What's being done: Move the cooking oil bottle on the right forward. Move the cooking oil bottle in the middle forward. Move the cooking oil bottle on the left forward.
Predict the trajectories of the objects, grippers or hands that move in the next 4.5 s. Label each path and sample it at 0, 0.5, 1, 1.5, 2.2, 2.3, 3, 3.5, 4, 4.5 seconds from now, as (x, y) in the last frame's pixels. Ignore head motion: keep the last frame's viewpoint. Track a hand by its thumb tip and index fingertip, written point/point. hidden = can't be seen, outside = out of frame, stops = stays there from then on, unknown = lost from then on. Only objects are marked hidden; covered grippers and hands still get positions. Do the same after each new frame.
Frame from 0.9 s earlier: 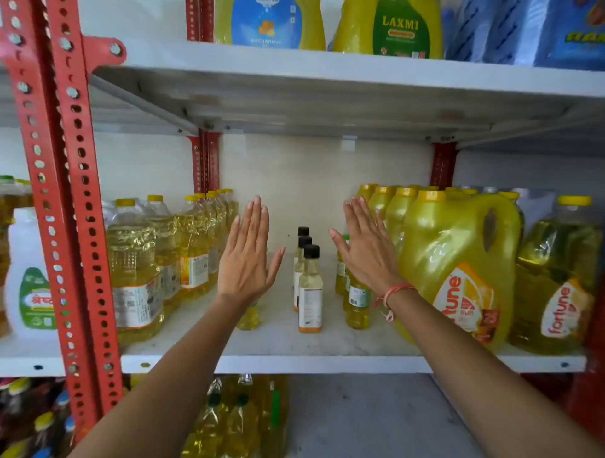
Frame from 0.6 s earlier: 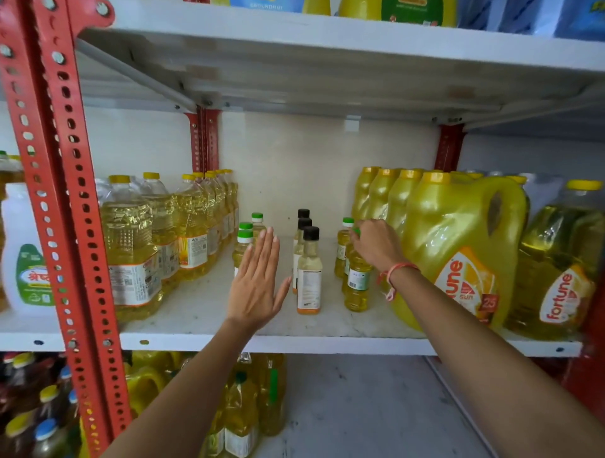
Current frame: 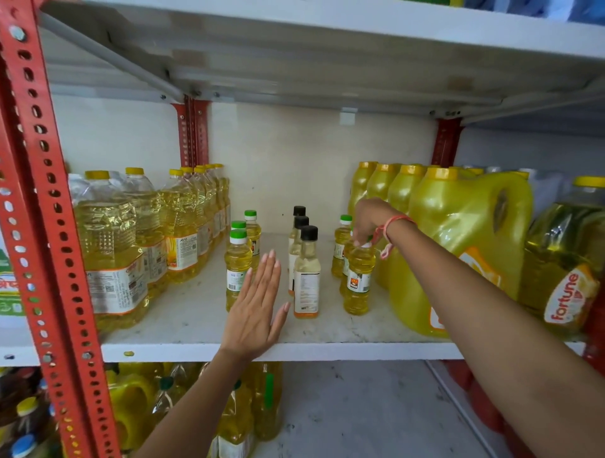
small green-capped oil bottle: (358, 280) (355, 281) (372, 299) (373, 301) (367, 301) stops
small black-capped oil bottle with white label: (307, 275) (307, 275) (307, 275) (307, 275) (301, 276) (299, 277) (298, 277) (304, 294) stops
left hand: (288, 297)/(276, 259) (282, 296)/(271, 261) (283, 297)/(271, 262) (269, 314)/(256, 275) (250, 311)/(235, 274) (251, 311)/(236, 274) (249, 313)/(236, 274) (248, 313)/(235, 273) (249, 311)/(235, 274) (210, 308)/(192, 268)
right hand: (357, 248)/(360, 237) (361, 256)/(360, 245) (376, 265)/(368, 251) (374, 268)/(370, 254) (292, 238)/(300, 225) (296, 239)/(297, 228) (299, 245)/(294, 232) (301, 256)/(296, 243) (302, 256)/(296, 243) (236, 230)/(252, 229)

